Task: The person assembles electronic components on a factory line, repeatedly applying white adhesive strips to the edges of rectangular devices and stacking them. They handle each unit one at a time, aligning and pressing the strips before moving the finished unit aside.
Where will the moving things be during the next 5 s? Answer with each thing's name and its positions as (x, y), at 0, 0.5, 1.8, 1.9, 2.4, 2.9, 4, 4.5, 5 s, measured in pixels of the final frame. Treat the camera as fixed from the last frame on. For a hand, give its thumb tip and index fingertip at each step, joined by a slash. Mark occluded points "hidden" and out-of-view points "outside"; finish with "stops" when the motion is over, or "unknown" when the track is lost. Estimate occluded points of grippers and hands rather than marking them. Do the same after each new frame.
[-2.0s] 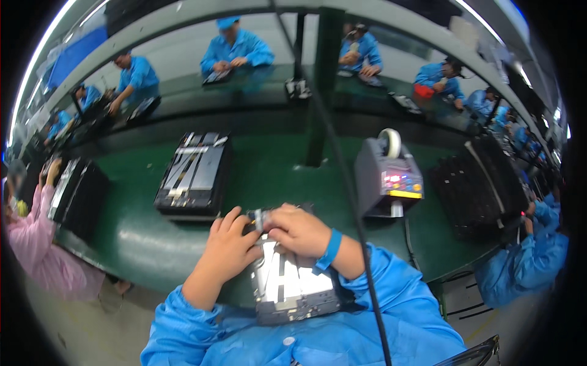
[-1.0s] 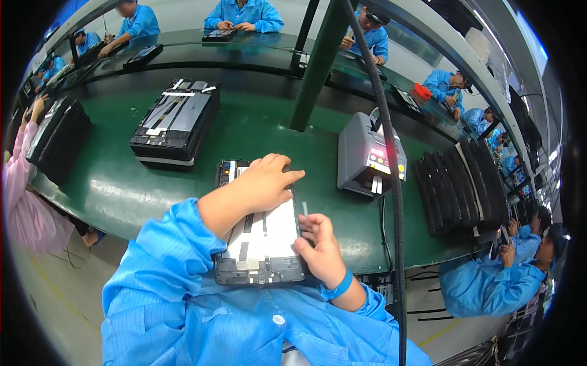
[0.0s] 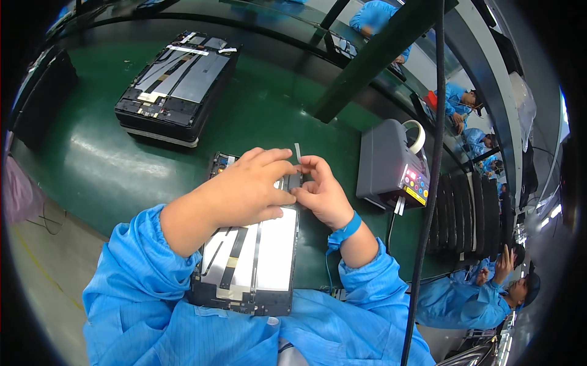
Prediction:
open black tablet assembly with silver backplate: (249, 235) (249, 235) (249, 235) (249, 235) (249, 235) (249, 235) (181, 60) stops
white adhesive strip: (298, 153) (294, 151) (284, 199) (282, 200) (286, 194) (287, 192) (240, 34) (230, 33) hidden
left hand: (276, 214)/(285, 202) (272, 204)/(283, 192) (270, 213)/(284, 191) (271, 210)/(283, 191) (276, 198)/(278, 190) (276, 199)/(280, 188) (133, 123)/(136, 42) (127, 114)/(128, 63) (335, 293)/(364, 265)
right hand: (292, 190)/(299, 160) (291, 190)/(296, 159) (297, 195)/(299, 194) (292, 195)/(296, 195) (292, 192)/(296, 193) (293, 190)/(308, 186) (207, 84)/(215, 80) (208, 137)/(236, 101) (445, 264)/(449, 260)

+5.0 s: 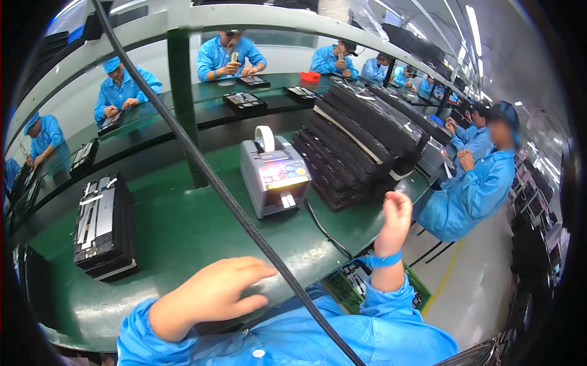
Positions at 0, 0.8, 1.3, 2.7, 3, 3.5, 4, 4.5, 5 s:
stack of black tablet assemblies: (365, 130) (366, 132) (365, 130) (358, 117) (358, 111) (256, 191) (208, 274) (184, 262) (204, 263)
open black tablet assembly with silver backplate: (381, 112) (383, 115) (382, 117) (383, 103) (385, 95) (266, 166) (201, 266) (164, 241) (200, 254)
left hand: (266, 301)/(275, 268) (350, 167)/(329, 162) (347, 140)/(322, 145) (346, 115)/(321, 121) (338, 108)/(314, 118) (182, 213)/(219, 194) (185, 289)/(201, 278) outside/(144, 288) (125, 298)/(149, 255)
right hand: (389, 202)/(390, 195) (408, 164)/(396, 167) (416, 155)/(389, 156) (400, 131)/(385, 128) (409, 126)/(391, 119) (336, 189)/(307, 178) (259, 268)/(242, 251) (284, 344)/(248, 258) (266, 278)/(244, 228)

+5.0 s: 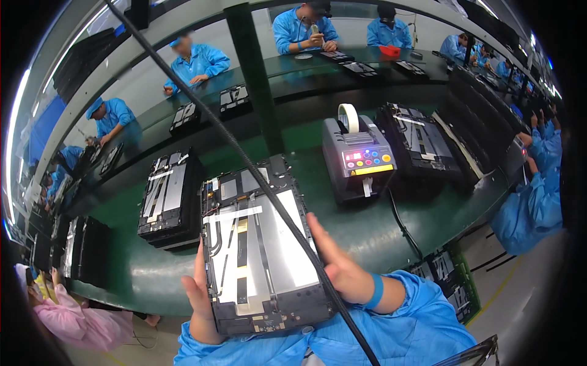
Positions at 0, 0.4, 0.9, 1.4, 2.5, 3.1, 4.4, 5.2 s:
white adhesive strip: hidden hidden hidden hidden (366, 188) (366, 188) (366, 187) (223, 245)
white adhesive strip: hidden hidden hidden hidden (370, 186) (370, 186) (370, 185) (293, 181)
left hand: (179, 280)/(212, 237) (186, 273)/(221, 227) (185, 259)/(225, 236) (182, 267)/(221, 236) (187, 255)/(229, 232) (195, 245)/(225, 225) (194, 259)/(215, 243) (238, 250)/(230, 246)
right hand: (327, 277)/(315, 217) (325, 269)/(315, 216) (316, 259)/(304, 216) (307, 260)/(302, 216) (330, 224)/(316, 208) (320, 222)/(298, 208) (372, 188)/(362, 197) (249, 242)/(252, 237)

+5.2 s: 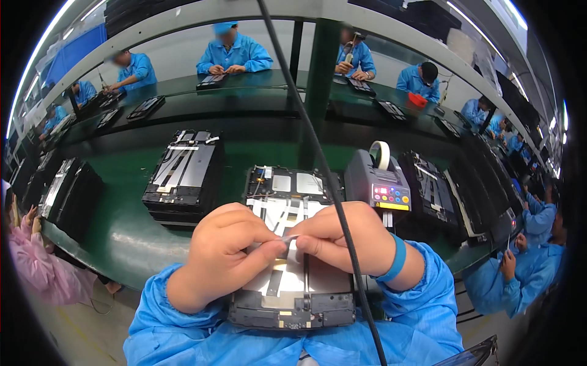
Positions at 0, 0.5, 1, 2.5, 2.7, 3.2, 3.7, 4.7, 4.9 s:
white adhesive strip: (288, 241) (278, 187) (255, 184) (270, 189) (275, 186) (268, 178) stops
white adhesive strip: (339, 197) (280, 170) (237, 157) (266, 165) (267, 166) (267, 147) (255, 199) (357, 180) (352, 161)
left hand: (281, 248)/(276, 242) (254, 213)/(248, 194) (253, 213)/(256, 200) (253, 211)/(269, 196) unknown
right hand: (299, 242)/(297, 239) (293, 201)/(295, 189) (264, 178)/(252, 164) (278, 177)/(285, 184) (278, 177)/(288, 184) (284, 173)/(282, 165) (290, 211)/(275, 196) (355, 175)/(353, 178) (353, 174)/(351, 169)

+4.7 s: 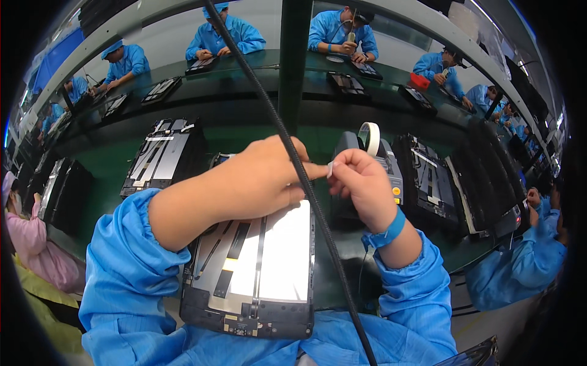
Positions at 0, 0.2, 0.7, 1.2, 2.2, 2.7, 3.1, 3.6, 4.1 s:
open black tablet assembly with silver backplate: (251, 247) (251, 247) (251, 247) (251, 247) (251, 247) (251, 247) (247, 242) (252, 249) (218, 279)
white adhesive strip: (231, 165) (231, 165) hidden hidden hidden hidden (227, 171) (195, 166) (126, 207)
white adhesive strip: (330, 169) (327, 147) (321, 142) (317, 144) (305, 144) (308, 144) (313, 147) (364, 131) (393, 189)
left hand: (294, 195)/(320, 170) (299, 199)/(315, 177) (309, 184)/(307, 180) (303, 172)/(300, 173) (296, 181)/(301, 176) (279, 186)/(293, 172) (174, 292)/(182, 244) (222, 339)/(189, 258) (211, 354)/(164, 273)
right hand: (332, 163)/(331, 165) (330, 160)/(330, 155) (325, 168)/(325, 151) (313, 180)/(316, 156) (307, 181)/(309, 157) (307, 181)/(311, 156) (309, 189)/(313, 157) (334, 198)/(354, 137) (335, 252)/(369, 199)

